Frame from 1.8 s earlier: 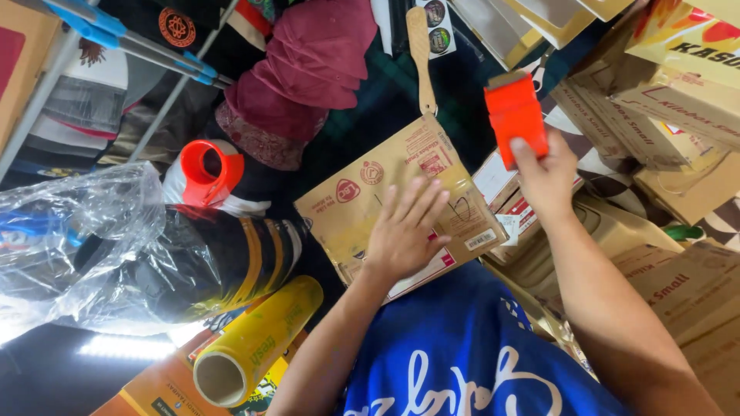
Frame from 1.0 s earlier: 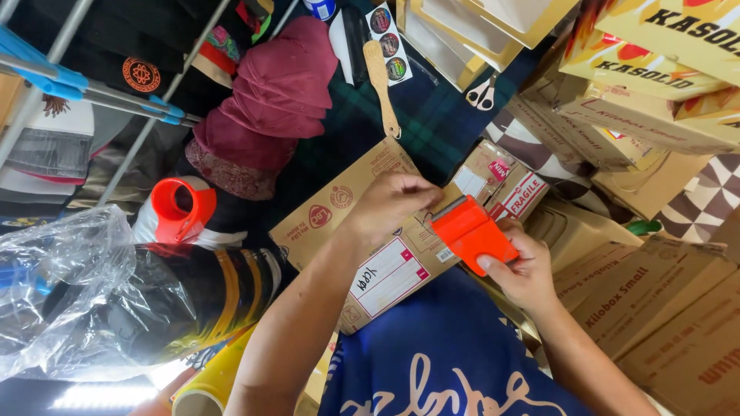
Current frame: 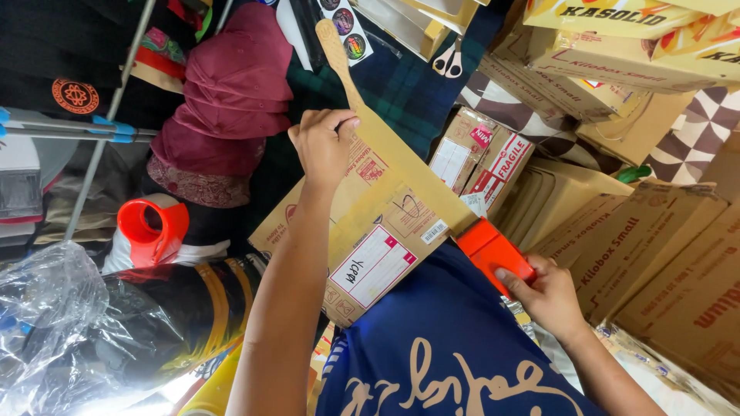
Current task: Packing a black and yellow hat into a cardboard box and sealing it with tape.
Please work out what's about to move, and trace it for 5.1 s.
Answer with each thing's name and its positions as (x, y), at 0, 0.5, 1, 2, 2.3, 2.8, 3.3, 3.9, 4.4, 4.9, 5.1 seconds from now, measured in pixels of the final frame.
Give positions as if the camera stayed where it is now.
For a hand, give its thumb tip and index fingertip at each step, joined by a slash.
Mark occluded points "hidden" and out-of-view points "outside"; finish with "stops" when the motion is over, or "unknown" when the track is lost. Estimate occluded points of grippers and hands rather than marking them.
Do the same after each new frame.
brown cardboard shipping box with white label: (353, 225) (355, 224) (353, 224) (330, 223) (336, 235) (340, 237) (296, 185) (325, 213) (327, 231) (322, 235) (312, 237)
red tape dispenser with brown tape: (495, 255) (489, 260) (482, 253) (412, 92) (412, 92) (412, 92) (412, 92) (412, 92) (412, 92) (408, 117) (413, 178)
left hand: (361, 120)/(356, 119) (360, 119)/(353, 125) (361, 121)/(348, 137) (359, 163)/(359, 157) (366, 159)/(355, 159) (373, 156)/(339, 137) (200, 151)/(170, 117) (251, 311)/(252, 320) (323, 311)/(286, 312) (359, 185)/(325, 136) (338, 150)/(336, 144)
right hand: (500, 273)/(511, 278) (492, 280)/(501, 275) (476, 274)/(504, 267) (378, 149)/(376, 147) (388, 216)/(396, 178) (432, 233)/(433, 210) (427, 208)/(421, 143) (317, 209)/(302, 170) (364, 138)/(358, 123) (425, 143)/(430, 136) (440, 202)/(437, 200)

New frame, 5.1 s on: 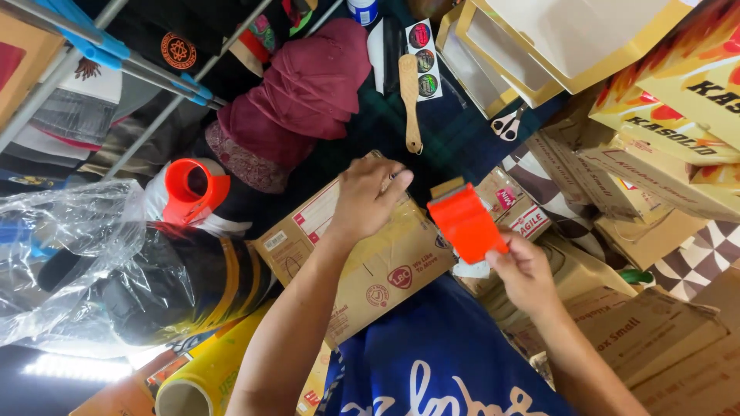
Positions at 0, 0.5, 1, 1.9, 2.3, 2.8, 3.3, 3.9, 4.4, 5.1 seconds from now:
brown cardboard shipping box with white label: (355, 248) (355, 247) (355, 247) (366, 244) (367, 242) (364, 239) (361, 239) (356, 250) (353, 253) (340, 277)
red tape dispenser with brown tape: (466, 223) (447, 236) (489, 299) (487, 298) (485, 291) (488, 171) (477, 158) stops
left hand: (411, 178)/(404, 171) (431, 183)/(428, 181) (385, 147)/(387, 140) (384, 151)/(368, 122) (384, 151)/(375, 130) (375, 144)/(366, 125) (397, 189)/(402, 176) (405, 171)/(390, 166) (413, 209)/(392, 170) (394, 200)/(373, 162)
right hand: (487, 253)/(483, 251) (458, 265)/(463, 259) (496, 323)/(509, 333) (486, 322)/(495, 323) (472, 313)/(500, 300) (479, 197)/(492, 188) (390, 204)/(404, 169) (456, 263)/(455, 240) (450, 270)/(445, 254) (422, 220)/(425, 190)

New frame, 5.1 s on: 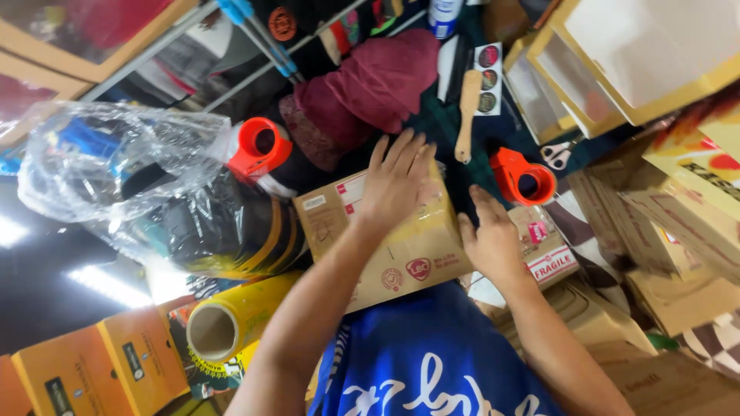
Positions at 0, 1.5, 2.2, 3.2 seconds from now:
brown cardboard shipping box with white label: (384, 237) (411, 234) (299, 298) outside
left hand: (444, 184)/(433, 145) (354, 283)/(352, 280) outside/(164, 378) outside
right hand: (461, 215)/(471, 187) (473, 180)/(459, 179) (439, 204)/(392, 132) (311, 342)/(304, 328)

